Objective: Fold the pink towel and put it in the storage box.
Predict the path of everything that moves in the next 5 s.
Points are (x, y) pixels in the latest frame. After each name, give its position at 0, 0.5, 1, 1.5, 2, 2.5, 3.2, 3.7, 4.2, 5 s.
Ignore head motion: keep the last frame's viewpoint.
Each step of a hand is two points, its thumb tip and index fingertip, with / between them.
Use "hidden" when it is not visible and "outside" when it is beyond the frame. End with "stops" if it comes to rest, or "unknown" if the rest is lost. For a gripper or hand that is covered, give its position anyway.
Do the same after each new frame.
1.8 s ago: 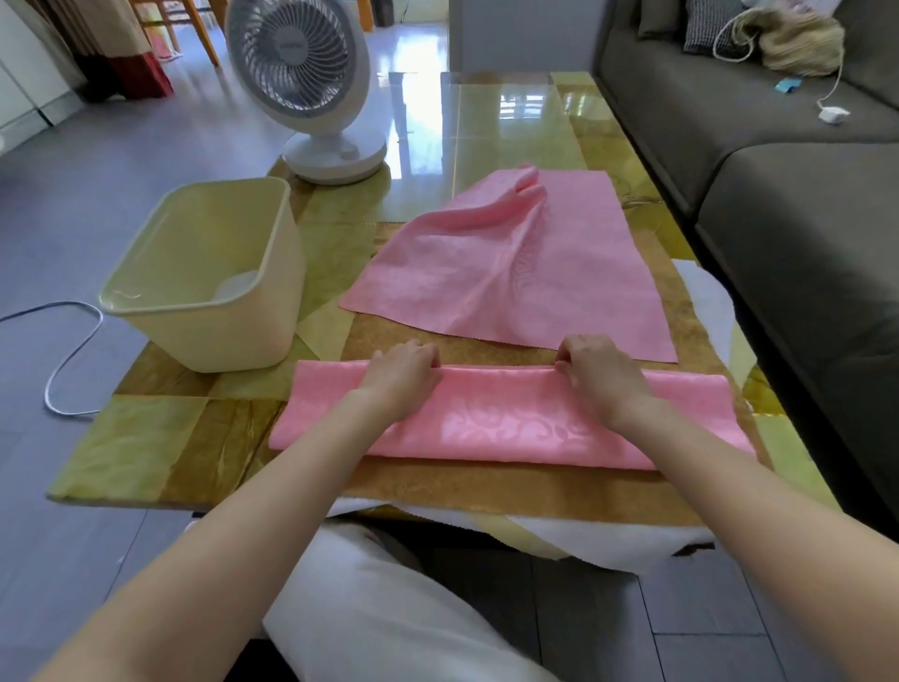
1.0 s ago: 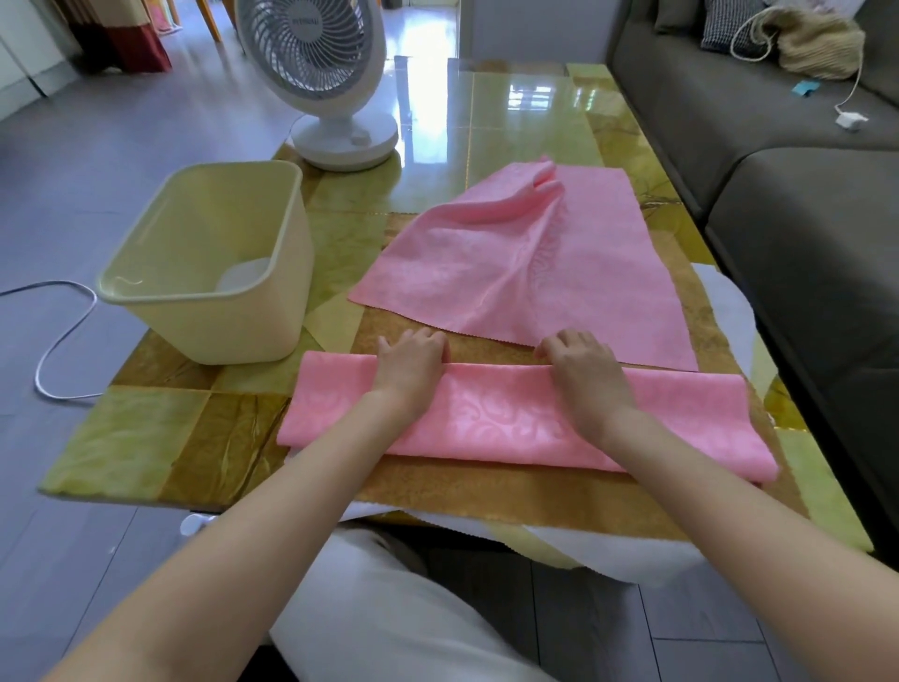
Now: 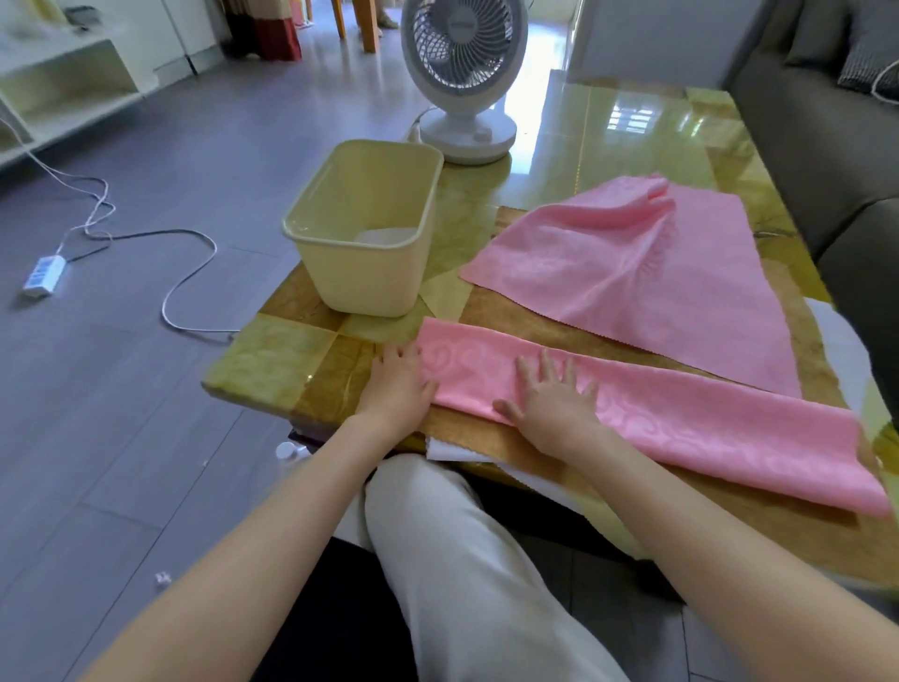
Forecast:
pink patterned towel: (632, 413) (629, 413) (668, 418) (685, 417) (688, 419) (642, 401) (546, 391) (517, 390) (519, 392) (479, 386)
left hand: (431, 376)/(414, 343) (422, 365)/(408, 348) (515, 349)/(506, 290) (559, 392)/(570, 366) (534, 369)/(525, 328) (493, 336)/(514, 307) (388, 372)/(390, 338) (554, 382)/(566, 360) (603, 423)/(583, 366) (508, 357)/(501, 375)
right hand: (498, 397)/(520, 352) (507, 414)/(464, 367) (530, 324)/(516, 321) (576, 406)/(581, 394) (594, 416)/(616, 385) (559, 393)/(557, 336) (488, 391)/(481, 357) (644, 410)/(634, 390) (668, 406)/(705, 408) (576, 419)/(555, 388)

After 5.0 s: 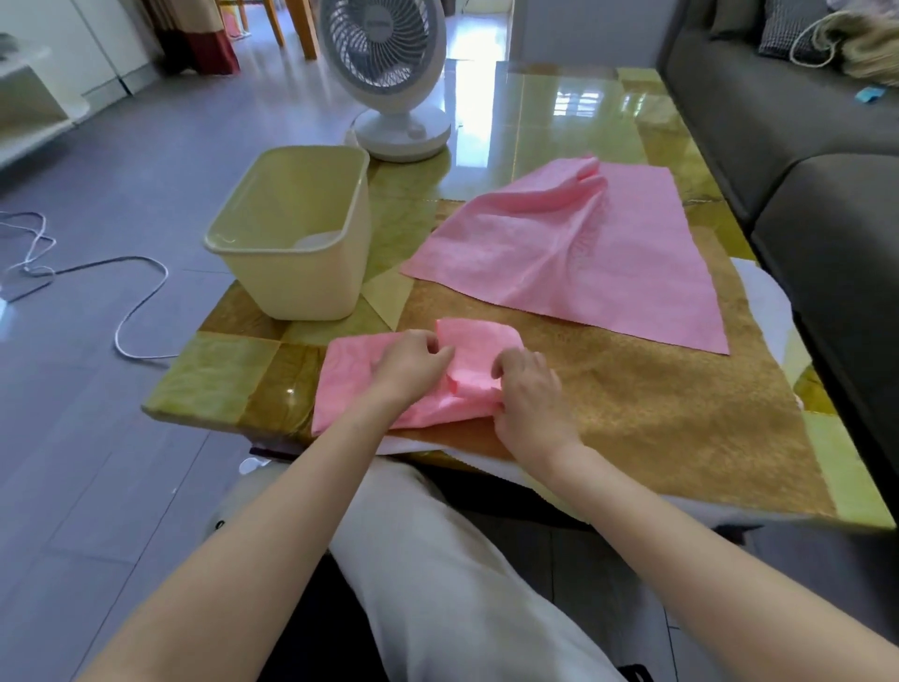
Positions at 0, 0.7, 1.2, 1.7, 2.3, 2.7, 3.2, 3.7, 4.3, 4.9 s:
pink patterned towel: (421, 377) (420, 380) (427, 381) (452, 370) (481, 373) (479, 375) (459, 344) (340, 215) (302, 206) (312, 234)
left hand: (449, 346)/(443, 364) (413, 345)/(399, 328) (328, 375)/(317, 372) (393, 310)/(399, 314) (450, 376)/(454, 360) (449, 390)/(441, 361) (421, 388)/(427, 371) (289, 284)/(294, 250) (247, 266)/(253, 254) (296, 275)/(301, 257)
right hand: (517, 398)/(494, 370) (510, 392)/(489, 388) (426, 442)/(389, 402) (450, 366)/(429, 360) (519, 372)/(520, 389) (519, 372)/(530, 382) (477, 315)/(481, 337) (367, 188)/(374, 206) (301, 191)/(310, 210) (360, 228)/(356, 207)

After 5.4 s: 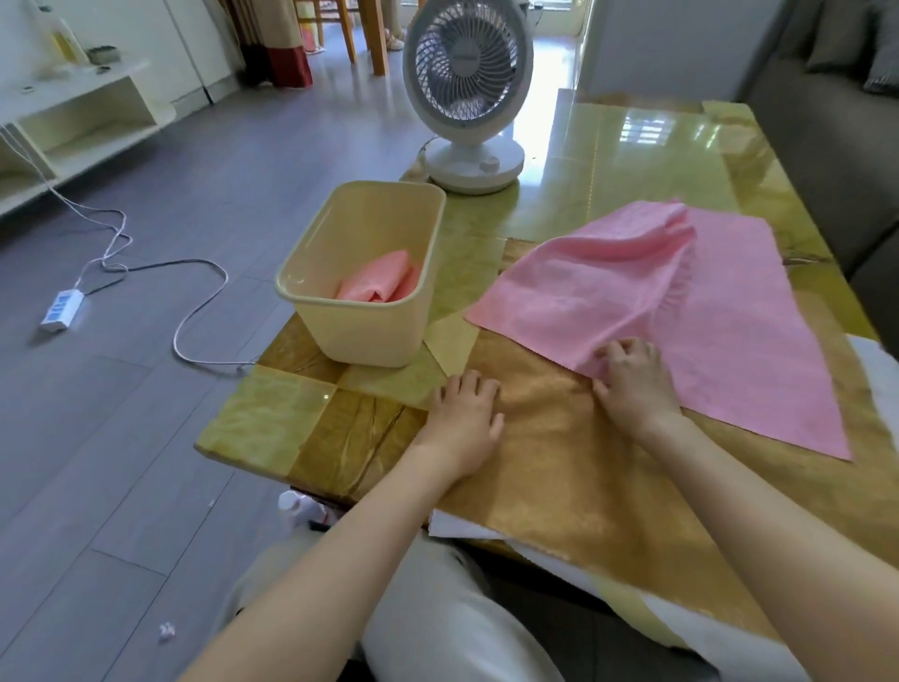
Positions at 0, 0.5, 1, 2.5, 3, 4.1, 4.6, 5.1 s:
pink patterned towel: (674, 309) (673, 310) (650, 346) (645, 458) (640, 400) (627, 385) (688, 480) (713, 499)
left hand: (500, 408)/(496, 381) (502, 410)/(498, 377) (526, 399)/(548, 339) (567, 469)/(560, 476) (557, 302)/(570, 305) (644, 451)/(670, 418) (692, 565)/(733, 545) (656, 458)/(652, 431)
right hand: (599, 378)/(604, 352) (583, 362)/(594, 355) (563, 385)/(566, 381) (819, 510)/(807, 508) (794, 330)/(773, 323) (870, 491)/(836, 476) outside (861, 524)/(819, 462)

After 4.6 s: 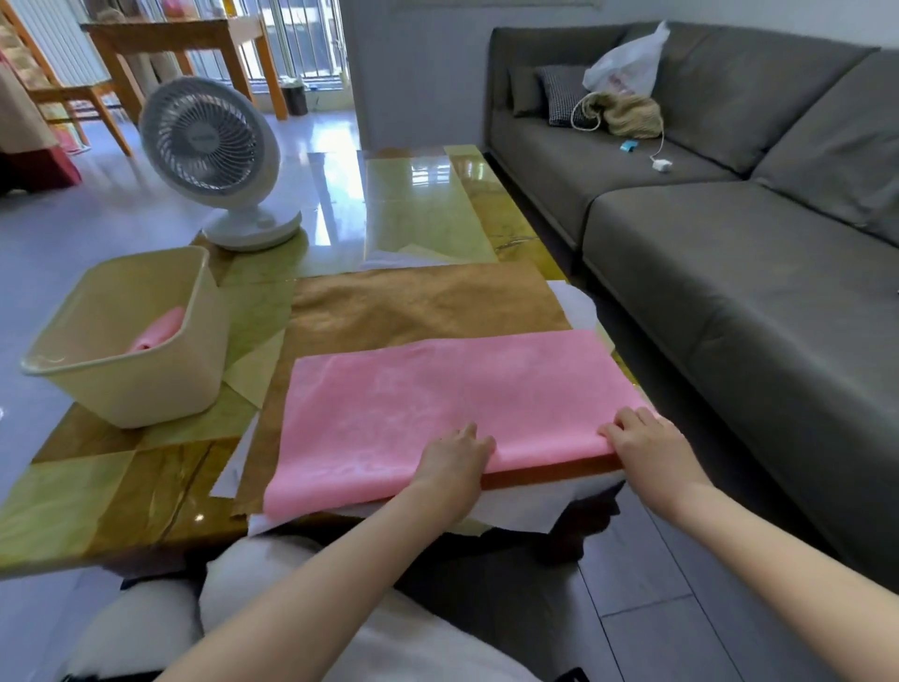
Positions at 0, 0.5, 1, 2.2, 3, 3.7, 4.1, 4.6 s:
pink patterned towel: (452, 408) (468, 413) (461, 424) (459, 417) (466, 409) (469, 413) (465, 412) (458, 416)
left hand: (458, 462)/(486, 438) (420, 399)/(419, 382) (355, 374)/(353, 351) (325, 344)/(315, 345) (395, 452)/(385, 440) (381, 477)/(382, 466) (382, 462)/(369, 487) (356, 427)/(350, 449)
right hand: (630, 448)/(602, 428) (548, 389)/(522, 362) (442, 351)/(438, 343) (430, 337)/(433, 328) (415, 451)/(411, 435) (491, 464)/(479, 450) (511, 436)/(517, 441) (519, 377)/(523, 378)

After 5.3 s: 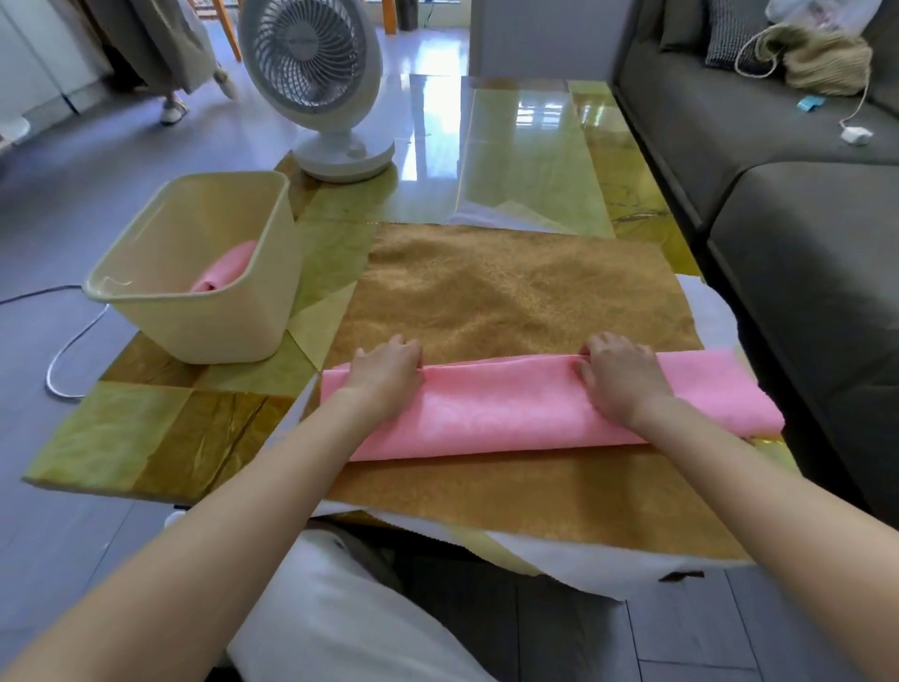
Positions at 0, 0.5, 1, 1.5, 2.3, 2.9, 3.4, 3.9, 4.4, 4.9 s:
pink patterned towel: (541, 402) (540, 397) (547, 399) (548, 401) (538, 410) (572, 410) (574, 408) (459, 399) (440, 400) (442, 400)
left hand: (420, 364)/(417, 363) (418, 357)/(415, 355) (379, 363)/(396, 351) (355, 422)/(307, 379) (330, 365)/(324, 372) (415, 393)/(423, 378) (410, 388)/(422, 365) (289, 400)/(297, 356) (302, 430)/(333, 384) (328, 420)/(333, 414)
right hand: (575, 354)/(585, 349) (543, 348)/(549, 345) (427, 413)/(435, 375) (411, 424)/(427, 375) (387, 422)/(372, 386) (476, 413)/(484, 404) (491, 406)/(506, 378) (371, 395)/(387, 365) (360, 412)/(341, 397) (347, 429)/(366, 442)

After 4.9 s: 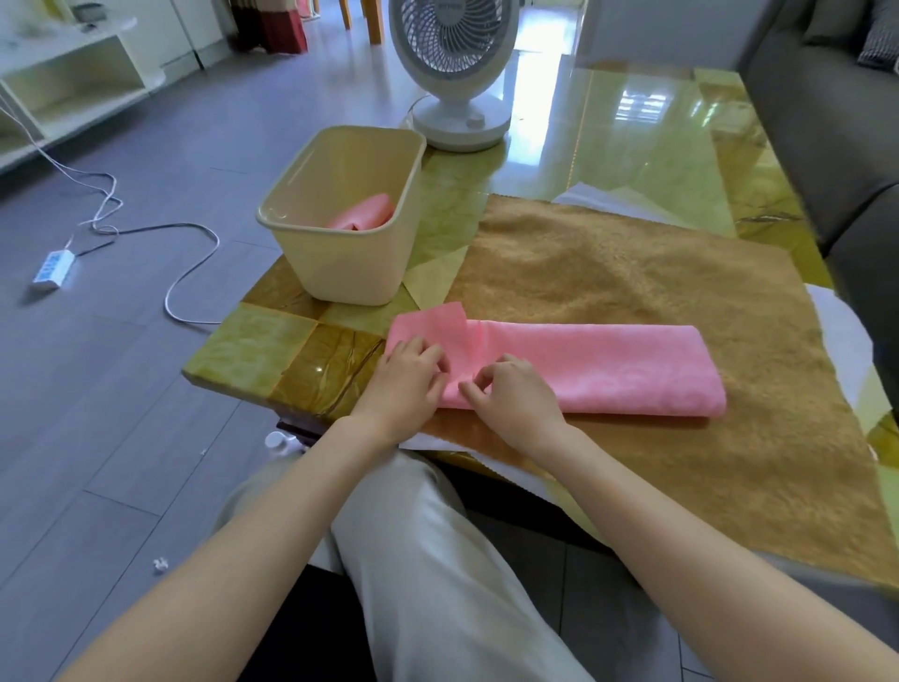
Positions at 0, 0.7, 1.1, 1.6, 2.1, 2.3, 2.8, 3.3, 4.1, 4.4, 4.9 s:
pink patterned towel: (553, 366) (528, 366) (528, 368) (502, 358) (491, 359) (486, 362) (488, 362) (483, 364) (497, 362) (547, 358) (547, 364)
left hand: (443, 366)/(445, 362) (564, 373)/(573, 342) (617, 390)/(601, 342) (572, 298)/(582, 322) (521, 307)/(515, 333) (508, 319)/(496, 331) (480, 298)/(475, 288) (455, 352)/(458, 339) (430, 328)/(426, 345) (545, 340)/(548, 365) (538, 386)/(526, 360)
right hand: (462, 376)/(472, 393) (613, 369)/(616, 328) (664, 373)/(705, 366) (597, 363)/(591, 315) (612, 394)/(589, 368) (602, 418)/(572, 393) (531, 395)/(522, 382) (497, 406)/(492, 371) (477, 393)/(468, 405) (583, 334)/(565, 370) (592, 367)/(582, 382)

